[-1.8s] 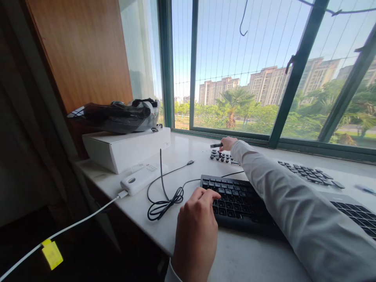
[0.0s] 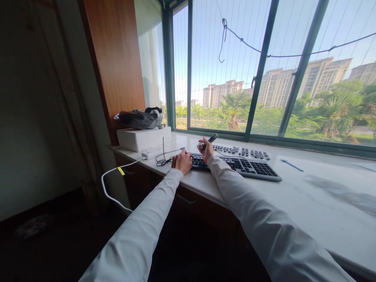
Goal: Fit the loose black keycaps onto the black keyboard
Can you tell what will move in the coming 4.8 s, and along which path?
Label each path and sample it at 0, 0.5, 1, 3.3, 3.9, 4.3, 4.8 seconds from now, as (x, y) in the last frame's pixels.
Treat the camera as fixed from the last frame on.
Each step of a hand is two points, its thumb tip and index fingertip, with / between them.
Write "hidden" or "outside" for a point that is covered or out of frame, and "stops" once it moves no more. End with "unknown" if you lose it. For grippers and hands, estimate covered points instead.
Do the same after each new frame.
slim black prying tool: (210, 141) (213, 142) (212, 142) (200, 142) (188, 150) stops
left hand: (192, 157)/(191, 158) (194, 154)/(193, 156) (191, 157)/(195, 157) (193, 156)/(193, 157) (181, 151)/(184, 150) (181, 150)/(182, 149) (181, 149)/(183, 146)
right hand: (205, 134)/(201, 141) (205, 137)/(203, 143) (206, 136)/(202, 143) (192, 142)/(195, 149) (189, 152)/(186, 149) stops

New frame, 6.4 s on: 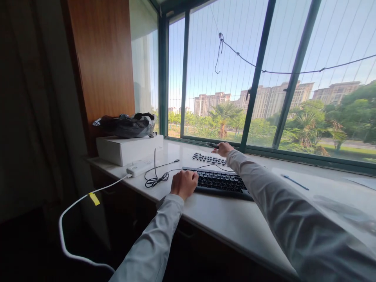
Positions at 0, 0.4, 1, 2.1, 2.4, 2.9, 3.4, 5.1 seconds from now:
slim black prying tool: (214, 146) (208, 146) (204, 149) (203, 145) (203, 145) (218, 157) hidden (214, 157)
left hand: (197, 173)/(194, 180) (197, 173)/(195, 182) (195, 173)/(195, 183) (193, 170)/(191, 179) (192, 170)/(190, 178) (193, 173)/(194, 172) stops
right hand: (211, 152)/(215, 151) (207, 152)/(211, 151) (203, 154)/(207, 153) (202, 148)/(203, 150) (201, 147)/(199, 151) (210, 151)/(204, 155) unknown

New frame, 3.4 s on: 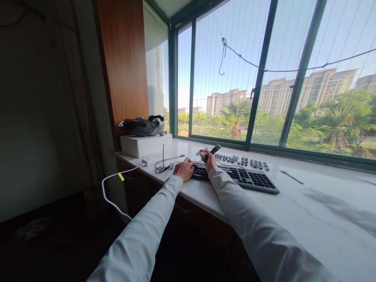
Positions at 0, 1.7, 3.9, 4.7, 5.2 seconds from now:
slim black prying tool: hidden (211, 152) (208, 151) (194, 154) (195, 154)
left hand: (193, 167)/(197, 165) (193, 165)/(195, 165) (196, 167)/(194, 166) (186, 156)/(188, 155) (184, 156)/(188, 153)

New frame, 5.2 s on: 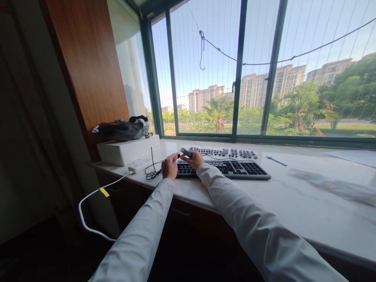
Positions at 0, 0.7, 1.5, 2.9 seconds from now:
slim black prying tool: (187, 153) (185, 155) (183, 156) (180, 160)

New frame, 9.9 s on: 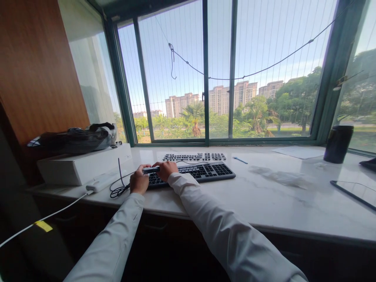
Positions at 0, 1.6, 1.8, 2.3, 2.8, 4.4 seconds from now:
slim black prying tool: (152, 169) (155, 163) (172, 150) hidden hidden (175, 150)
left hand: (147, 170)/(150, 166) (148, 166)/(147, 166) (153, 166)/(155, 174) (163, 170)/(163, 179) stops
right hand: (156, 170)/(154, 165) (159, 165)/(159, 163) (171, 153)/(176, 151) unknown

